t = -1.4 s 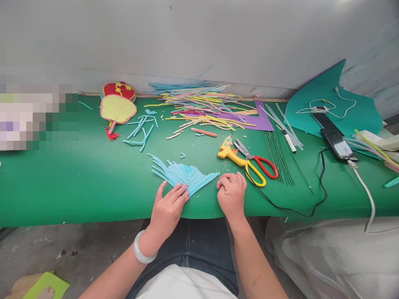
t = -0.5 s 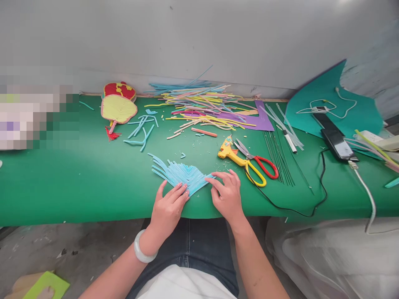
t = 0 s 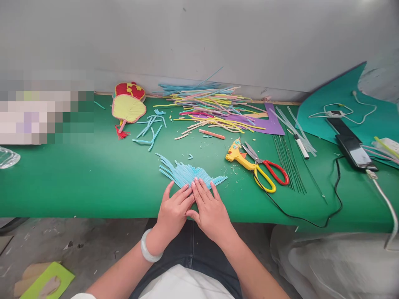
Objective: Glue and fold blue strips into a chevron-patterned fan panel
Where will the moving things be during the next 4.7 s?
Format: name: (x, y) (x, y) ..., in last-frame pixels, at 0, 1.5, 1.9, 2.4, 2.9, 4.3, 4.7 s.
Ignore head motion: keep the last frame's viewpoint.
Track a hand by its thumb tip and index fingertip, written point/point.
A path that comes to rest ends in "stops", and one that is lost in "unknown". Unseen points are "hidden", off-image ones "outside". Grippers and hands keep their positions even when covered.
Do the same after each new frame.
left hand: (191, 200)/(198, 195) (184, 189)/(183, 171) (189, 186)/(185, 165) (188, 185)/(186, 164) (195, 185)/(194, 166) unknown
right hand: (186, 208)/(191, 184) (182, 215)/(187, 186) (183, 213)/(187, 188) stops

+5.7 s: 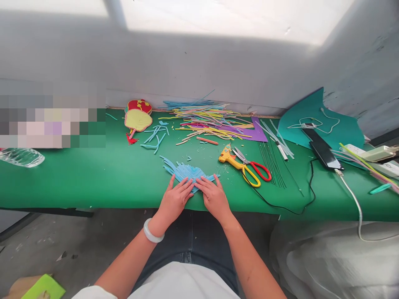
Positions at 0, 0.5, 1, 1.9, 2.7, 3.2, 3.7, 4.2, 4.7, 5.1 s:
yellow hot glue gun: (229, 157) (229, 157) (229, 157) (229, 157) (229, 157) (229, 157) (229, 157) (229, 158) (243, 167) (228, 174)
V-shaped blue pipe cleaner: hidden hidden hidden (202, 185) (204, 176) (207, 172) (202, 178) stops
blue pipe cleaner chevron panel: (189, 175) (190, 175) (189, 175) (191, 176) (192, 171) (195, 169) stops
left hand: (191, 193)/(198, 185) (192, 192)/(198, 186) (192, 192)/(198, 186) (191, 166)/(190, 163) (196, 168)/(202, 166) (195, 174)/(205, 171) (194, 173)/(203, 168) (195, 172)/(203, 167) (201, 170)/(200, 160) (198, 170)/(204, 164)
right hand: (204, 189)/(192, 183) (204, 190)/(192, 185) (205, 190)/(192, 185) (214, 183)/(210, 181) (198, 183)/(194, 180) (209, 178)/(205, 173) (224, 167)/(223, 162) (228, 160)/(232, 158) (239, 164)/(232, 168) (227, 168)/(218, 179)

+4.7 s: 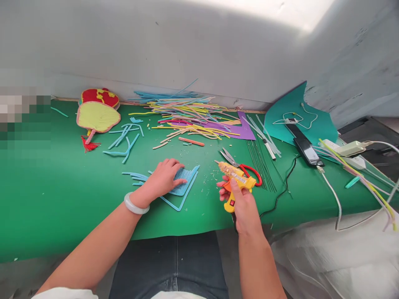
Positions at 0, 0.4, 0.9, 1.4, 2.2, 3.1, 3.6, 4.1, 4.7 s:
yellow hot glue gun: (236, 179) (217, 187) (213, 185) (212, 184) (212, 185) (211, 188) (210, 190) (210, 192) (210, 194)
right hand: (232, 177)/(223, 179) (216, 182)/(206, 193) (208, 179)/(203, 190) (207, 178)/(203, 191) (207, 180)/(202, 193) (205, 183)/(202, 197) (204, 186)/(202, 200) (202, 188)/(201, 202) (203, 188)/(201, 204)

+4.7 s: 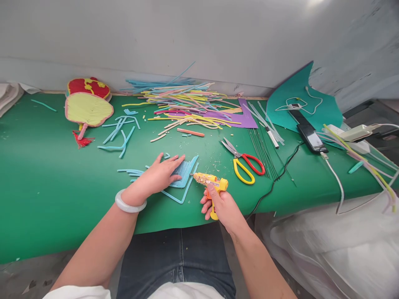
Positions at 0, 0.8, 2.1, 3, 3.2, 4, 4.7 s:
yellow hot glue gun: (212, 185) (211, 190) (212, 189) (224, 168) (224, 158) (216, 143) (216, 143)
V-shaped blue pipe cleaner: (188, 186) (188, 186) (188, 186) (188, 186) (188, 186) (188, 186) (190, 177)
right hand: (205, 180)/(203, 196) (203, 187)/(203, 202) (206, 187)/(206, 204) (217, 166)/(215, 178) (219, 160)/(222, 158) (182, 200)/(183, 198) (185, 191)/(186, 193)

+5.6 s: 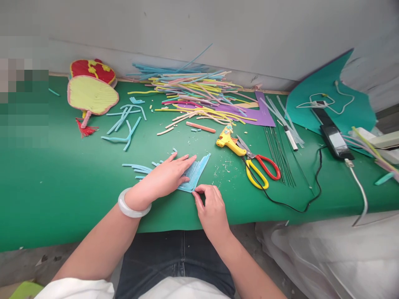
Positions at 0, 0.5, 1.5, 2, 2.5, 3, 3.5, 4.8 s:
left hand: (187, 178)/(197, 158) (188, 178)/(199, 160) (191, 187)/(199, 160) (191, 187)/(199, 161) (190, 187)/(200, 162) (191, 185)/(200, 166) (192, 185)/(202, 167) unknown
right hand: (196, 192)/(195, 194) (196, 191)/(194, 194) (195, 192)/(194, 194) (197, 191)/(195, 192) (211, 156)/(207, 156) (207, 159)/(207, 160) (205, 159)/(207, 160) (209, 159)/(205, 162)

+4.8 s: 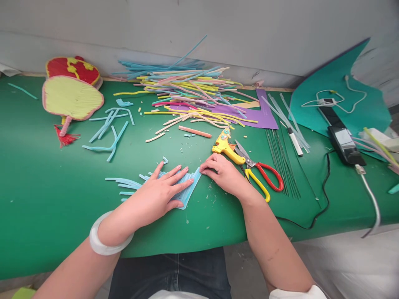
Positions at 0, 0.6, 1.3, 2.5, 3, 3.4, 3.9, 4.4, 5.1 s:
right hand: (203, 170)/(198, 173) (203, 170)/(198, 173) (199, 172)/(198, 172) (199, 172)/(196, 172) (199, 172)/(196, 173) (199, 172)/(196, 173) (199, 172)/(196, 173) (199, 172)/(196, 173) (197, 180)/(192, 179)

